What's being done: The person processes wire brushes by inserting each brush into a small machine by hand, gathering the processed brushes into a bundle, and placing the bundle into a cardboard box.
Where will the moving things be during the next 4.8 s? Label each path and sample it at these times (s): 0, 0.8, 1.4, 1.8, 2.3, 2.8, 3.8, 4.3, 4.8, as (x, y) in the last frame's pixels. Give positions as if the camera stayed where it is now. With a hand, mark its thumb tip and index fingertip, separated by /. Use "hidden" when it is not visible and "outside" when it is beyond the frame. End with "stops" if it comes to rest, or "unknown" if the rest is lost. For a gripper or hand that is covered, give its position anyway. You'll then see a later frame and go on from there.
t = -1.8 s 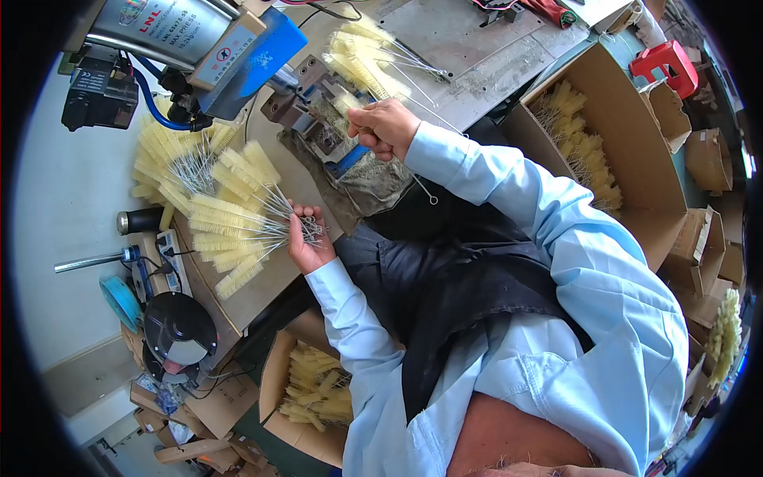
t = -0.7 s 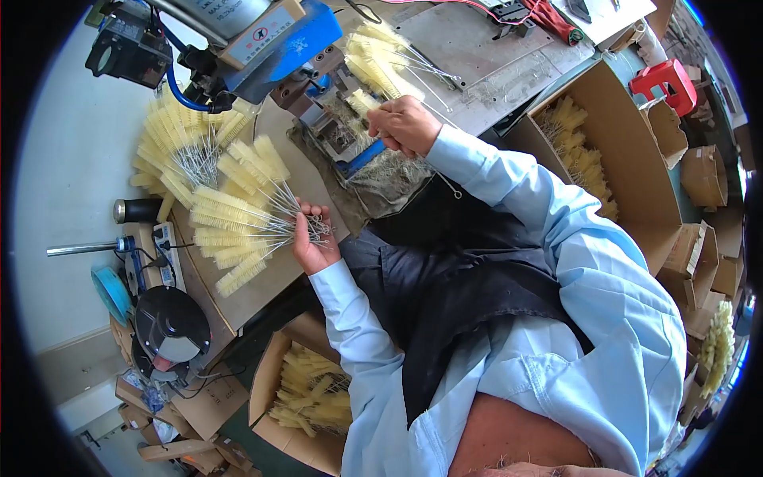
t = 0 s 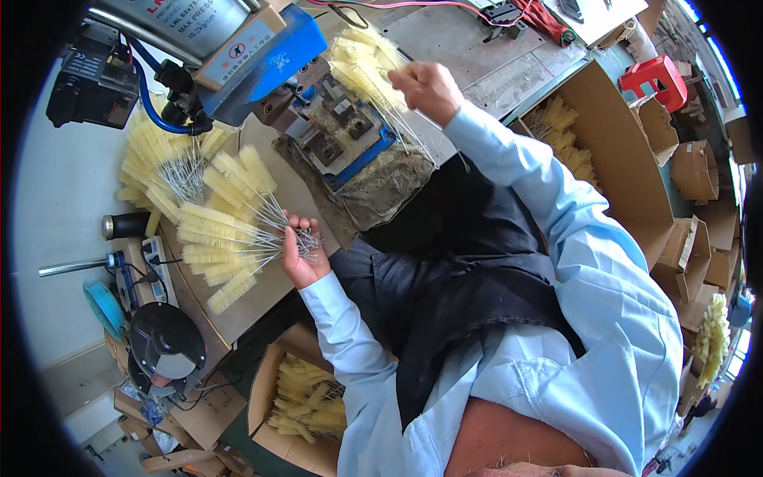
fanned bundle of yellow wire brushes: (238, 229) (236, 229) (227, 249) (231, 241) (234, 237) (231, 234) (233, 231) stops
yellow bristle wire brush: hidden (269, 177) (294, 193) (332, 166) (309, 139) (330, 171) (366, 130) (373, 85) hidden
left hand: (286, 229)/(286, 211) (312, 242)/(303, 225) (291, 240)/(288, 228) (294, 235)/(286, 226) (295, 234)/(288, 223) (296, 235)/(287, 224) (282, 230)/(286, 214) (291, 230)/(286, 212) (313, 227)/(306, 216)
right hand: (390, 74)/(399, 86) (269, 171)/(277, 157) (282, 184)/(286, 197) (323, 153)/(325, 179) (318, 121)/(307, 163) (323, 162)/(324, 184) (359, 121)/(362, 146) (363, 104)/(367, 87) (242, 197)/(264, 182)

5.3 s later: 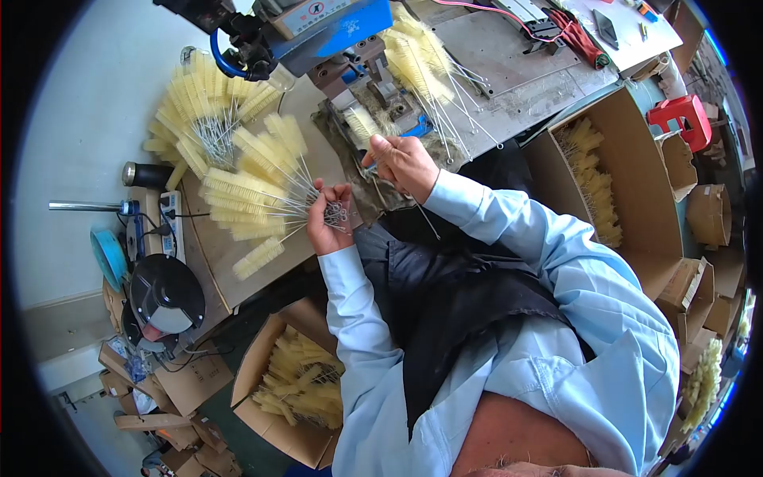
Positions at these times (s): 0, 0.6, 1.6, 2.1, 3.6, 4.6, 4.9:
fanned bundle of yellow wire brushes: (262, 191) (262, 187) (267, 184) (267, 183) (256, 208) (262, 199) (261, 198)
yellow bristle wire brush: (376, 145) (343, 103) (405, 116) (406, 116) hidden hidden hidden
yellow bristle wire brush: hidden hidden hidden hidden (312, 109) (369, 134) (364, 109)
left hand: (321, 196)/(320, 181) (321, 197)/(320, 182) (320, 195)/(320, 180) (317, 194)/(320, 177) (308, 213)/(307, 199) (308, 196)/(314, 189) (309, 198)/(313, 190)
right hand: (374, 135)/(369, 164) (372, 94)/(352, 135) (403, 109)/(399, 134) (403, 101)/(398, 124) (301, 102)/(295, 125) (370, 119)/(362, 149) (375, 85)/(350, 127)

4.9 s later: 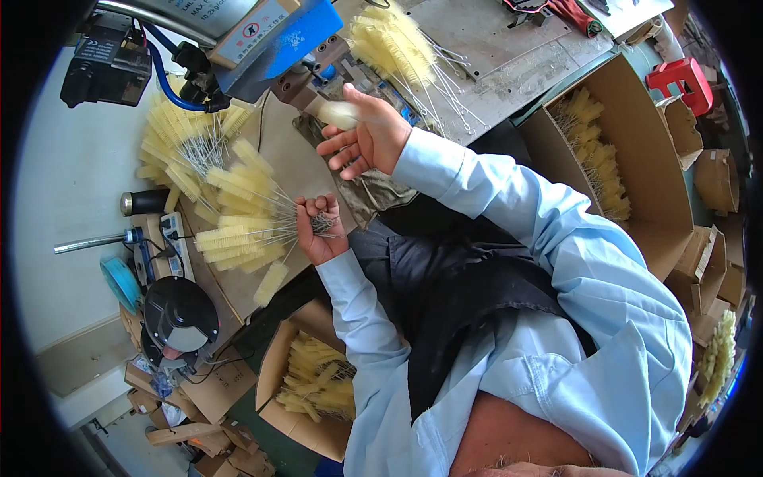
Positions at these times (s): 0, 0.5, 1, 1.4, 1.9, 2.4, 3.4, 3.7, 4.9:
yellow bristle wire brush: (337, 114) (343, 139) (379, 121) (383, 110) (384, 110) (410, 64) hidden hidden hidden
yellow bristle wire brush: hidden hidden hidden hidden hidden hidden (259, 152) (260, 150) (364, 159)
left hand: (298, 210)/(301, 202) (299, 209)/(302, 200) (298, 208)/(303, 201) (299, 206)/(303, 200) (300, 207)/(304, 200) (305, 202)/(305, 194) (318, 213)/(318, 199) (314, 210)/(316, 200) (302, 210)/(301, 185)
right hand: (345, 88)/(326, 135) (333, 133)/(335, 154) (378, 114)/(375, 142) (383, 102)/(378, 127) (380, 97)/(374, 121) (407, 47)/(417, 48) (276, 177)/(285, 165) (264, 179)/(275, 170) (359, 150)/(363, 178)

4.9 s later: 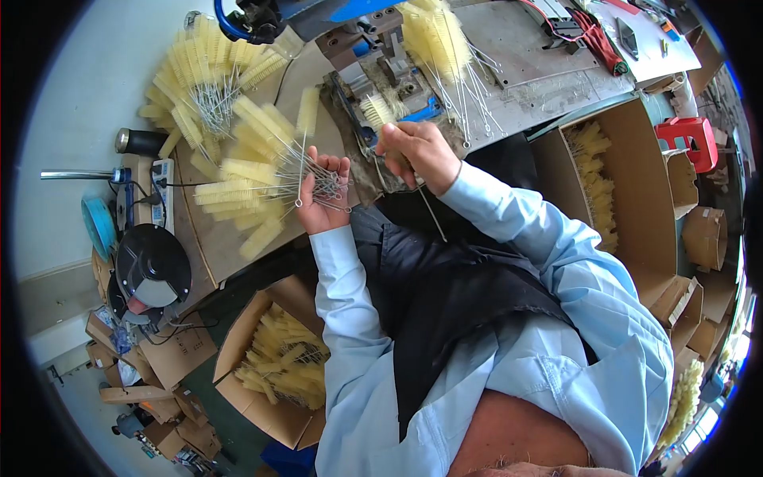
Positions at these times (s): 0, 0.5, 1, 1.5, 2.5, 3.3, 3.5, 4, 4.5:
yellow bristle wire brush: (389, 134) (381, 124) (349, 92) (365, 116) (414, 95) stops
right hand: (387, 123)/(383, 152) (378, 107)/(376, 138) (378, 75)/(357, 112) (358, 108)/(355, 127) (421, 86)/(412, 110) (421, 83)/(413, 106) (424, 82)/(414, 105) (423, 81)/(414, 98) (423, 86)/(413, 110)

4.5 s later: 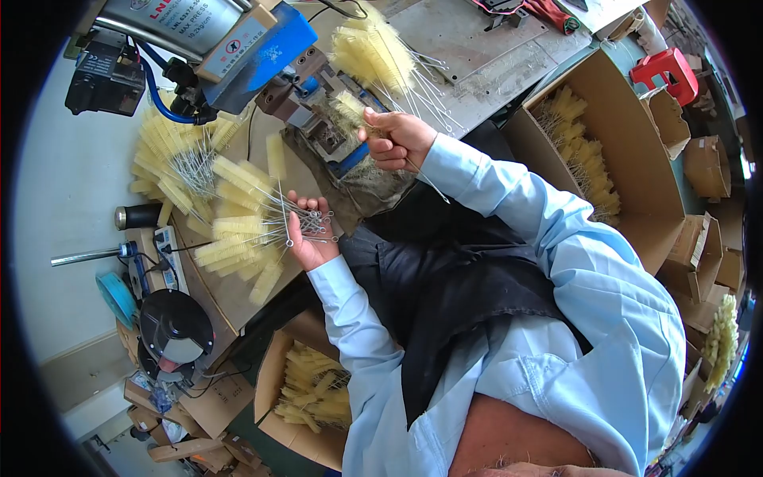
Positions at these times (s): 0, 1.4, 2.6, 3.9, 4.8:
yellow bristle wire brush: (365, 119) (420, 55) stops
yellow bristle wire brush: (278, 168) (275, 160) (305, 124) (364, 120) (364, 118)
right hand: (368, 110)/(364, 136) (263, 164)/(281, 171) (324, 108)/(316, 149) (362, 115)/(360, 142) (363, 108)/(360, 134)

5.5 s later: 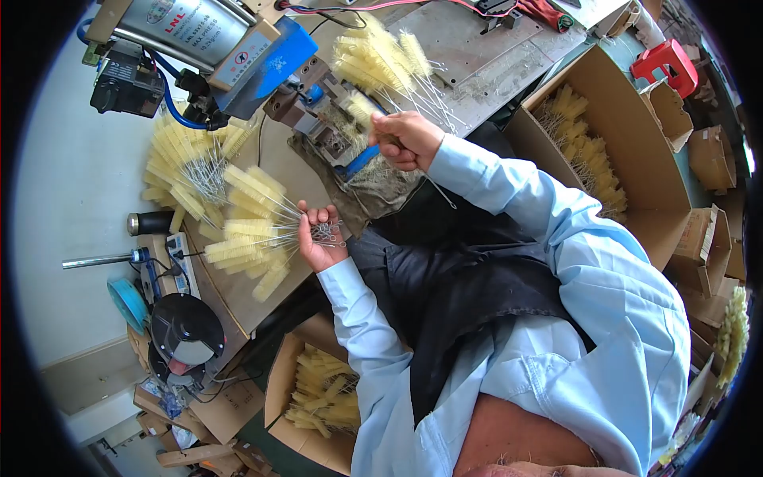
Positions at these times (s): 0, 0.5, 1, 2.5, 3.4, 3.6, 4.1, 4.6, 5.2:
fanned bundle of yellow wire brushes: (258, 229) (260, 226) (268, 226) (269, 212) (269, 211) (268, 209) (268, 209) (273, 206) (277, 197)
yellow bristle wire brush: (373, 122) (393, 47) hidden hidden hidden hidden hidden hidden hidden
left hand: (301, 218)/(303, 203) (301, 215)/(302, 201) (300, 212)/(303, 199) (313, 194)/(317, 195) (313, 195)/(317, 192) stops
right hand: (374, 114)/(374, 141) (380, 39)/(399, 42) (432, 248)/(435, 243) (450, 239)/(451, 239) (454, 234)/(455, 236) (448, 239)/(450, 240) (450, 233)/(451, 234) (441, 239)/(443, 241) (448, 229)/(448, 230)

